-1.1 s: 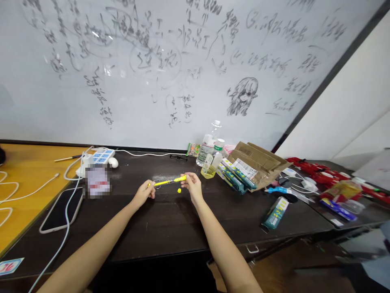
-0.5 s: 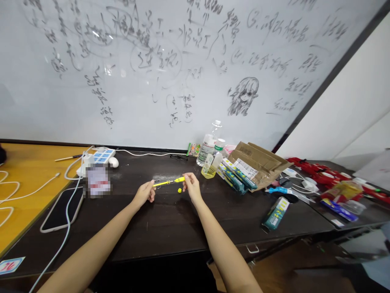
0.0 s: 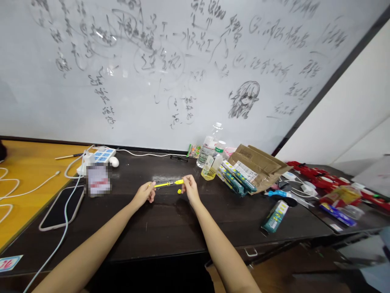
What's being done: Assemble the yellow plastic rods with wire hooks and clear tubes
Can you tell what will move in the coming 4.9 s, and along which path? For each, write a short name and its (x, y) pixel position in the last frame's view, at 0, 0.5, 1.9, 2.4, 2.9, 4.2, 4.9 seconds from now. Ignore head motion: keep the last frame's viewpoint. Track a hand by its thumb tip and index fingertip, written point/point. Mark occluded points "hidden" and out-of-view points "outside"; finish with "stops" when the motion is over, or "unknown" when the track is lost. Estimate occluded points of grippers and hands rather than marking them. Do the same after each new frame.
small yellow plastic cap: (180, 191) (180, 191) (181, 188) (185, 179) (183, 182) (184, 178) (185, 178)
right hand: (184, 178)/(185, 181) (186, 177)/(185, 179) (180, 188)/(179, 188) (187, 179)/(186, 178) (185, 179)/(186, 180) (182, 180)/(182, 177) (183, 179)/(183, 177)

